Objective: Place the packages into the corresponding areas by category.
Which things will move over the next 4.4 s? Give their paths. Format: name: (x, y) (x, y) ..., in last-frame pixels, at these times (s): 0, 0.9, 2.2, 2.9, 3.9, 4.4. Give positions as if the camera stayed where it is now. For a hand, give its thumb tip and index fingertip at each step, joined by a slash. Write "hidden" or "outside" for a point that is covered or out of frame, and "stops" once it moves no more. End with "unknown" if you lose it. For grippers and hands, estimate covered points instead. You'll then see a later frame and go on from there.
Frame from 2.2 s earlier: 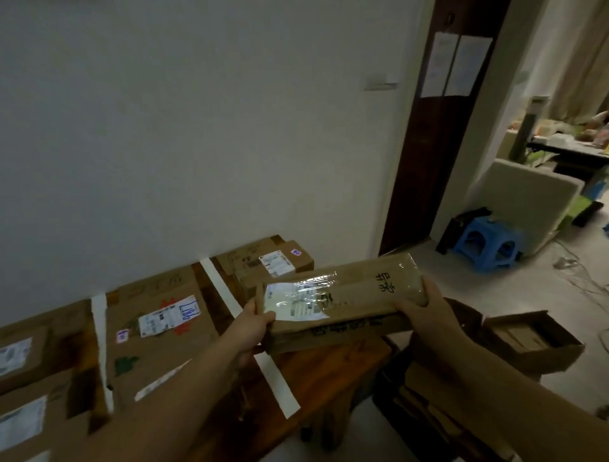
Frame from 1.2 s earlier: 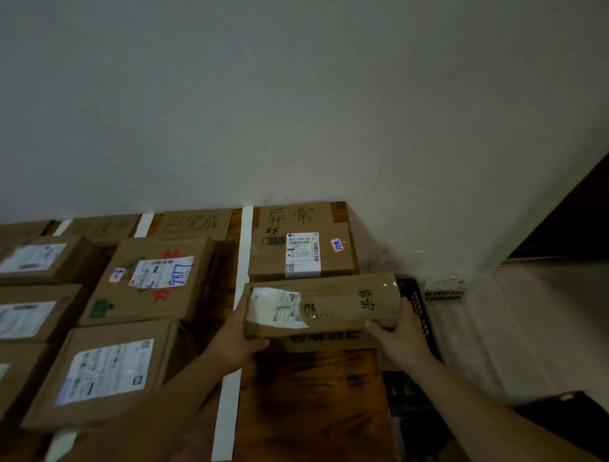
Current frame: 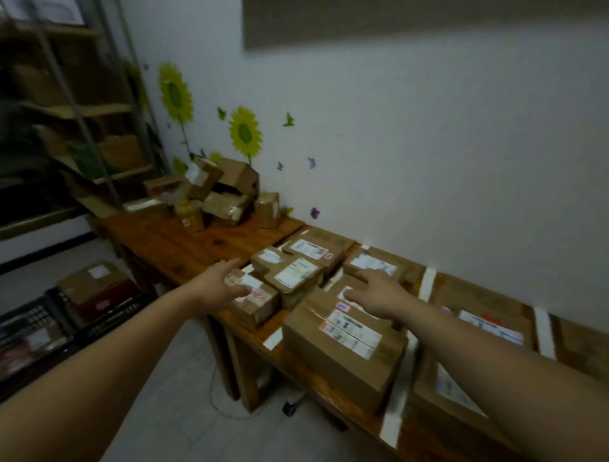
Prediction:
small taped box with torn white label: (267, 210) (267, 210) (267, 215) (251, 169) (206, 161) (208, 178)
left hand: (252, 287)/(240, 257) (159, 190)/(155, 178) (251, 200)/(256, 206) (229, 161)/(235, 159) (172, 143)/(180, 140) (173, 169)/(191, 156)
right hand: (342, 291)/(353, 272) (210, 189)/(224, 183) (252, 201)/(263, 201) (226, 167)/(234, 158) (178, 150)/(194, 147) (172, 167)/(187, 155)

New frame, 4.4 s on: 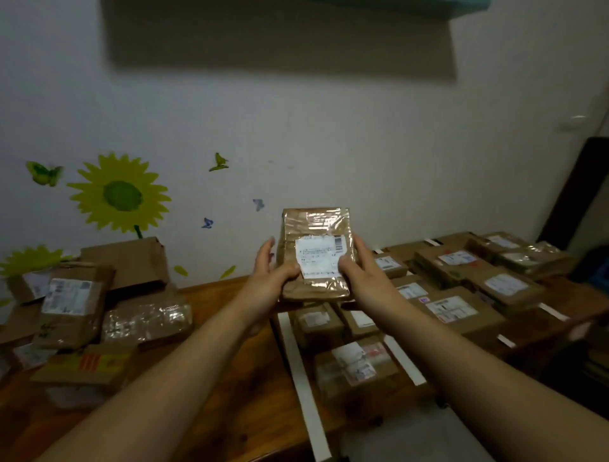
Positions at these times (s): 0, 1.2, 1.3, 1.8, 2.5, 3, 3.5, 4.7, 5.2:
small taped box with torn white label: (317, 254) (553, 296) (563, 289) (554, 289) (550, 325) (544, 324) (527, 315) stops
left hand: (300, 263)/(281, 236) (550, 278)/(531, 265) (560, 272)/(543, 264) (557, 276)/(539, 272) (578, 334)/(553, 300) (572, 332)/(538, 298) (551, 321)/(524, 299) (533, 272)/(510, 258) (442, 248)/(419, 235)
right hand: (340, 253)/(340, 229) (579, 271)/(593, 264) (590, 267)/(596, 263) (585, 279)/(585, 281) (574, 328)/(560, 311) (569, 323)/(553, 306) (554, 315)/(543, 295) (548, 289)/(529, 276) (483, 239)/(472, 235)

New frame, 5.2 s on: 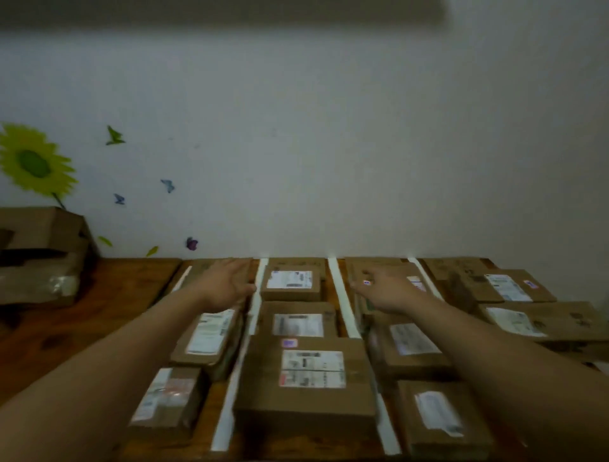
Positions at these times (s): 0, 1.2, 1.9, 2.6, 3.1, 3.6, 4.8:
oblong box with barcode label and handwriting: hidden outside outside (50, 233) (130, 274) (325, 298) (591, 305)
left hand: (257, 283)/(247, 257) outside outside (40, 237)/(53, 220) (118, 271)/(136, 236) (290, 295)/(297, 254) (556, 303)/(535, 284)
right hand: (348, 282)/(358, 271) outside outside (95, 234)/(103, 228) (162, 288)/(204, 266) (356, 319)/(407, 289) outside

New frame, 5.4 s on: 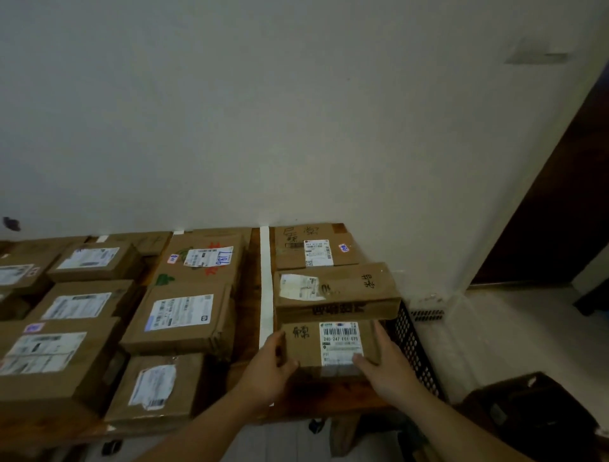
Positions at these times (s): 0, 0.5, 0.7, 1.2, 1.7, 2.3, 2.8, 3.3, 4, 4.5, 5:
oblong box with barcode label and handwriting: (330, 348) (327, 332) (333, 335) stops
left hand: (298, 357)/(288, 325) (301, 326)/(288, 302) (276, 289)/(262, 271) (136, 262)/(130, 243) outside outside outside outside outside outside outside
right hand: (351, 356)/(366, 318) (349, 324)/(367, 299) (333, 285)/(341, 269) (217, 242)/(236, 229) outside outside outside outside outside outside outside

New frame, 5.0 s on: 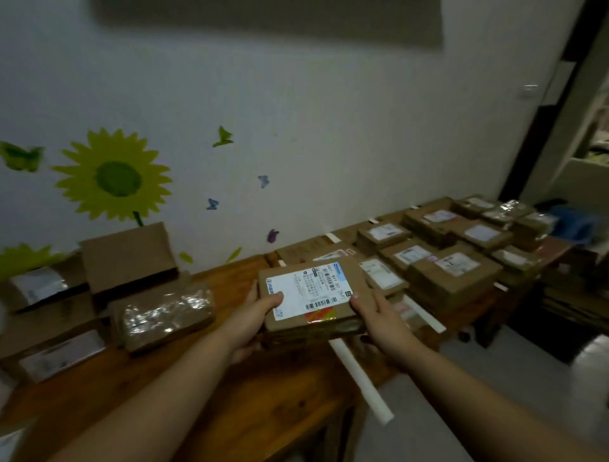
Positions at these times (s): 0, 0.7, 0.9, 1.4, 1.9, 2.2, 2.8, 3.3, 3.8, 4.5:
box with yellow and red tape: (310, 299) (440, 259) (435, 235) (420, 226) (416, 243) stops
box with yellow-cornered label and handwriting: (11, 444) (11, 444) (11, 444) (11, 444) (11, 444) (11, 444) (11, 444) (11, 444) outside (97, 361)
left hand: (281, 295)/(276, 278) (428, 256)/(401, 240) (428, 237)/(403, 223) (425, 228)/(404, 216) (424, 236)/(411, 229) (412, 229)/(392, 221) (242, 346)/(188, 337) outside outside (32, 400)/(10, 364)
right hand: (351, 291)/(356, 283) (477, 260)/(492, 239) (461, 235)/(479, 213) (444, 221)/(443, 208) (435, 236)/(428, 230) (425, 219)/(419, 211) (292, 280)/(279, 265) (125, 372)/(118, 348) (10, 441)/(13, 415) (97, 379)/(141, 318)

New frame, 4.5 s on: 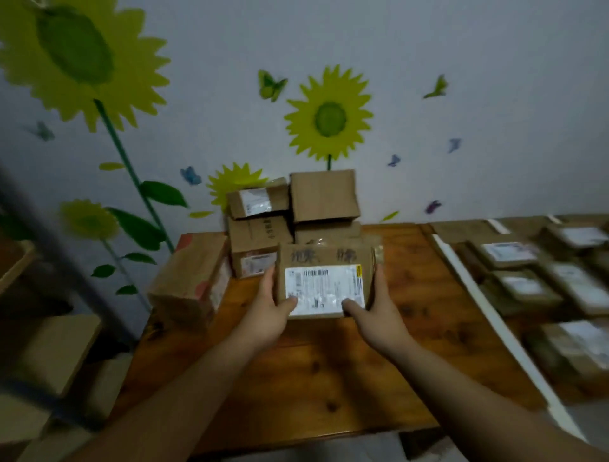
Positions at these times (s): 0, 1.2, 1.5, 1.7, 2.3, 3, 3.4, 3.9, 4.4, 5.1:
box with yellow-cornered label and handwriting: (326, 280) outside outside outside outside outside outside outside outside outside
left hand: (295, 295)/(275, 261) outside outside outside outside outside outside outside outside outside
right hand: (345, 298)/(377, 257) outside outside outside outside outside outside outside outside outside

